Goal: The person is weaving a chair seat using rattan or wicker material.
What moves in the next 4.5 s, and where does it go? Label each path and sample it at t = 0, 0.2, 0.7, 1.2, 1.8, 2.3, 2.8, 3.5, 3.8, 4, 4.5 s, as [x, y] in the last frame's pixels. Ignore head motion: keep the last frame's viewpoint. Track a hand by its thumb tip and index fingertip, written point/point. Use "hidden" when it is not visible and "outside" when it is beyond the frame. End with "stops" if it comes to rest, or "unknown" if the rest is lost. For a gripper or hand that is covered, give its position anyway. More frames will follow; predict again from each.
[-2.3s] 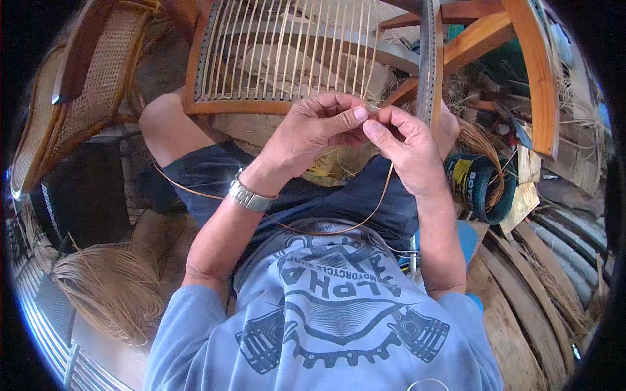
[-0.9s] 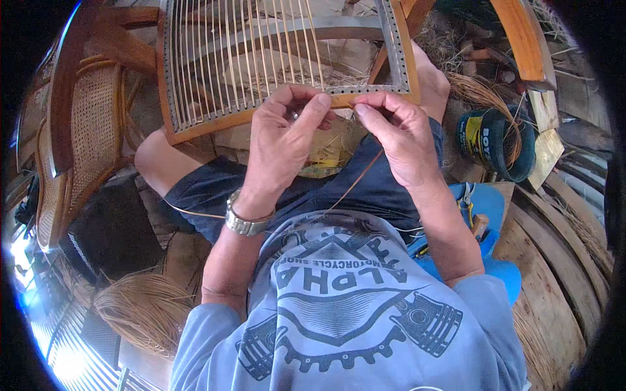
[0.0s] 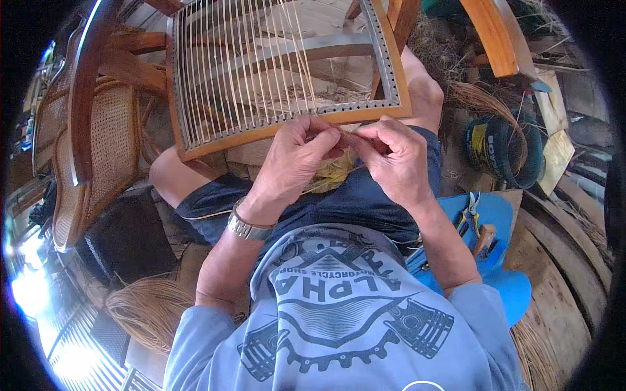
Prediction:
long rattan strand: [328, 178] [334, 176] [313, 207] [335, 228] [349, 207] [330, 225] [326, 236] [325, 231] [321, 226] [309, 211] [319, 219]
short pale rattan strand: [301, 54] [301, 54] [301, 54] [292, 17] [300, 30] [256, 9] [219, 25] [153, 71] [156, 91] [159, 85] [262, 168]
left hand: [336, 131]/[337, 131] [340, 128]/[342, 130] [250, 31]/[255, 36] [306, 32]/[307, 41] outside outside unknown
right hand: [356, 142]/[358, 134] [357, 139]/[361, 132] [438, 154]/[433, 156] [453, 155]/[450, 156] [427, 120]/[423, 121] [438, 128]/[434, 130] [469, 165]/[463, 164] [422, 122]/[416, 124] [416, 108]/[413, 108] [412, 106]/[409, 108] [410, 97]/[407, 95]

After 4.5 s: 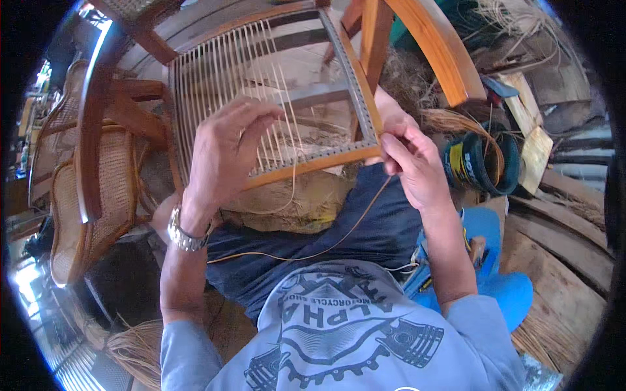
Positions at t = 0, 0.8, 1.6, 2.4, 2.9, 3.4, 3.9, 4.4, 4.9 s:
long rattan strand: [318, 254] [309, 265] [320, 211] [310, 225] [306, 208] [302, 211] [304, 211] [301, 208] [297, 219]
short pale rattan strand: [269, 211] [310, 215] [348, 58] [289, 86] [292, 89] [287, 89] [289, 89] [276, 83] [237, 82]
left hand: [271, 120]/[278, 108] [293, 174]/[311, 153] [308, 149]/[298, 139] [266, 12]/[267, 15] [274, 16]/[272, 17] [268, 15]/[267, 16] [271, 15]/[269, 16] [254, 6]/[257, 8] [262, 16]/[264, 14]
right hand: [387, 138]/[384, 136] [348, 163]/[345, 159] [464, 158]/[465, 145] [364, 102]/[367, 99] [362, 105]/[364, 103] [360, 103]/[362, 101] [361, 104]/[363, 102] [359, 101]/[361, 99] [358, 99]/[361, 98]

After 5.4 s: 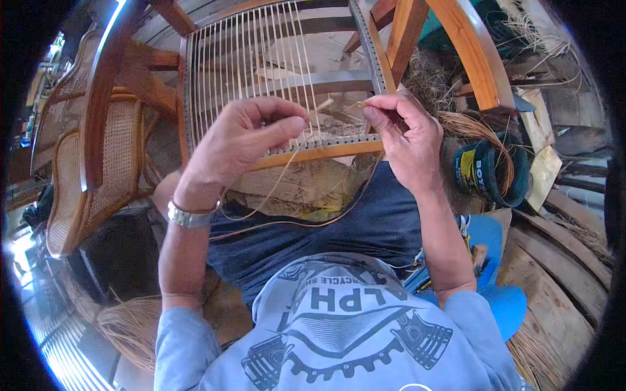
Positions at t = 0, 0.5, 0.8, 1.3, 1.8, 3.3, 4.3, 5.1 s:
long rattan strand: [313, 225] [302, 238] [299, 234] [302, 228] [316, 231] [318, 223] [324, 223] [330, 226]
short pale rattan strand: [252, 212] [311, 136] [306, 137] [314, 141] [212, 152] [248, 137] [256, 143] [290, 116]
left hand: [303, 124]/[306, 121] [295, 146]/[294, 143] [291, 146]/[291, 146] [310, 150]/[308, 149] [314, 187]/[308, 172] [315, 201]/[323, 192] [319, 196]/[323, 192] [318, 187]/[322, 186]
right hand: [370, 113]/[369, 106] [340, 132]/[337, 121] [332, 136]/[329, 123] [330, 143]/[326, 135] [326, 163]/[326, 163] [329, 205]/[328, 214] [327, 202]/[329, 206] [328, 196]/[334, 198]

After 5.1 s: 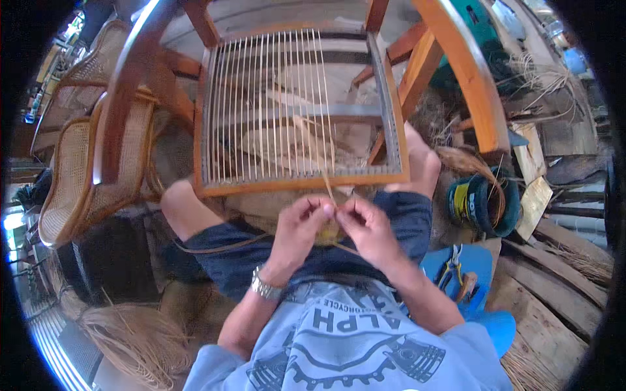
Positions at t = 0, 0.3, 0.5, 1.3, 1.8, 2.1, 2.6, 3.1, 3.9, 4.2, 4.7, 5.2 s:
long rattan strand: [337, 245] [337, 241] [335, 242] [335, 243] [331, 243] stops
short pale rattan strand: [308, 137] [290, 119] [304, 123] [304, 109] [307, 115] [291, 110] [248, 129] [267, 122] [260, 134] stops
left hand: [329, 207]/[332, 207] [325, 178]/[330, 178] [325, 174]/[328, 174] [322, 184]/[321, 171] [311, 171]/[307, 171] [306, 163]/[306, 164] [305, 179]/[303, 169] [312, 172]/[314, 167] [301, 174]/[311, 173] [301, 172]/[311, 170] [302, 178]/[309, 174] [302, 175]/[306, 171]
right hand: [338, 216]/[343, 219] [337, 198]/[339, 198] [338, 197]/[338, 194] [334, 193]/[330, 189] [326, 191]/[313, 182] [322, 189]/[314, 178] [330, 195]/[320, 189] [330, 186]/[324, 187] [318, 190]/[312, 190] [315, 188]/[315, 188] [314, 189]/[315, 185] [316, 180]/[314, 174]

